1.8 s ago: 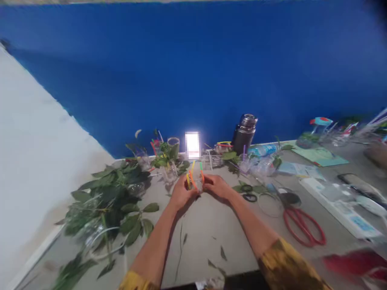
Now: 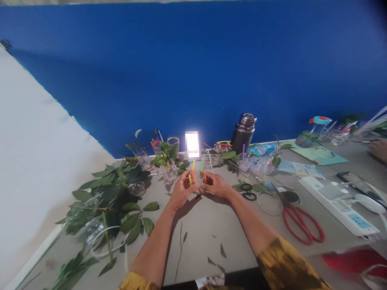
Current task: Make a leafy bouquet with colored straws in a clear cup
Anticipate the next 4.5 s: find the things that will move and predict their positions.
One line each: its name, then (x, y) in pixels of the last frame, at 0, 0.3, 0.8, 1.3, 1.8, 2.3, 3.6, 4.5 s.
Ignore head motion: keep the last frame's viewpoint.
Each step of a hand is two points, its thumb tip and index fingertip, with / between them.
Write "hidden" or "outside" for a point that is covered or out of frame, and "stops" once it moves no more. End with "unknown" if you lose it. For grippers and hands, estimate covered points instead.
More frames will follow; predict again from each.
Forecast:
white straw: (210, 160) (210, 160) (210, 160) (210, 160) (210, 160) (210, 160) (218, 162) (178, 168)
left hand: (199, 184)/(194, 171) (199, 185)/(195, 172) (201, 185)/(196, 171) (200, 184)/(197, 172) (202, 187)/(196, 173) (202, 187)/(195, 172) (181, 177)/(181, 172) (183, 175)/(183, 174)
right hand: (201, 188)/(196, 178) (202, 188)/(197, 180) (203, 188)/(197, 180) (203, 188)/(197, 181) (203, 190)/(198, 182) (213, 166)/(214, 169) stops

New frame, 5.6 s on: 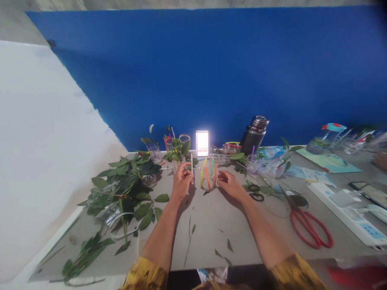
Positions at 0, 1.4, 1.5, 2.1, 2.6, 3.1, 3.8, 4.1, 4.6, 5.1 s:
white straw: (192, 168) (193, 173) (193, 172) (197, 170) (200, 170) stops
left hand: (193, 176)/(193, 166) (197, 176)/(197, 170) (197, 175)/(197, 172) (199, 174)/(202, 170) (200, 177)/(202, 171) (201, 177)/(204, 174) (201, 179)/(204, 177) stops
right hand: (218, 182)/(216, 172) (218, 182)/(214, 173) (217, 183)/(213, 175) (217, 183)/(212, 176) (217, 183)/(210, 174) (216, 183)/(210, 179) stops

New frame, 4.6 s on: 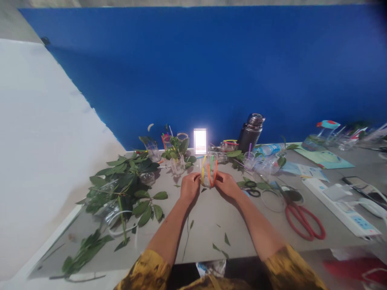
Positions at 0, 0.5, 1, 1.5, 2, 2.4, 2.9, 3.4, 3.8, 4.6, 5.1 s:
left hand: (198, 177)/(204, 175) (198, 177)/(204, 174) (210, 181)/(200, 162) (212, 179)/(205, 165) (211, 179)/(205, 166) (211, 178)/(205, 166) (210, 178)/(204, 165) (211, 177)/(204, 165) (211, 177)/(204, 165) (210, 176)/(203, 163) (209, 174)/(205, 165)

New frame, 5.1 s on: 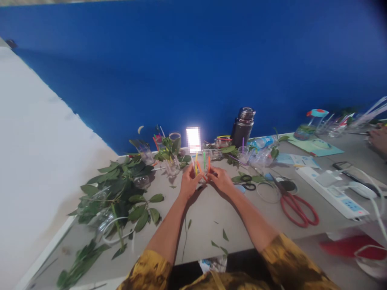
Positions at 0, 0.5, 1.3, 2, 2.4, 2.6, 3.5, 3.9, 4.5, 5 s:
blue straw: hidden hidden hidden hidden hidden hidden hidden hidden (195, 155) (186, 155)
right hand: (207, 174)/(205, 173) (207, 174)/(205, 174) (207, 175)/(205, 166) (207, 177)/(205, 165) (208, 178)/(203, 169) (208, 179)/(205, 164) (217, 173)/(212, 162) (216, 173)/(212, 162) (215, 174)/(211, 164) (216, 174)/(210, 166)

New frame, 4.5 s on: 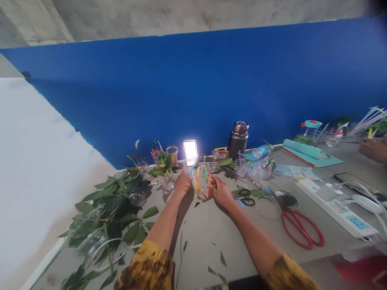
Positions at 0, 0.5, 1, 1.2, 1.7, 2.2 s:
blue straw: (193, 168) (183, 169) (188, 175) (197, 188) (215, 174) (228, 166)
left hand: (193, 178)/(191, 178) (189, 184)/(187, 186) (174, 184)/(174, 181) (180, 189)/(181, 187) (190, 181)/(190, 170) (193, 195)/(191, 177)
right hand: (214, 188)/(209, 177) (214, 188)/(209, 180) (221, 177)/(217, 175) (224, 175)/(218, 181) (214, 181)/(210, 183) (222, 168)/(221, 167)

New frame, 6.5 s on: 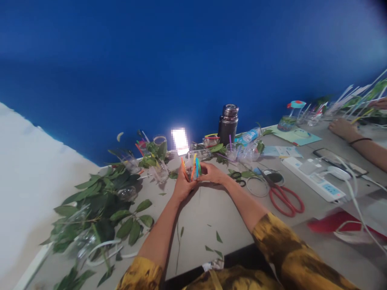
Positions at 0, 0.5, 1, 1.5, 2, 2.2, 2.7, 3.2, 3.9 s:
right hand: (196, 180)/(190, 168) (199, 180)/(191, 168) (195, 180)/(191, 169) (196, 181)/(191, 166) (206, 173)/(205, 174) (203, 180)/(201, 181) (199, 180)/(200, 182) stops

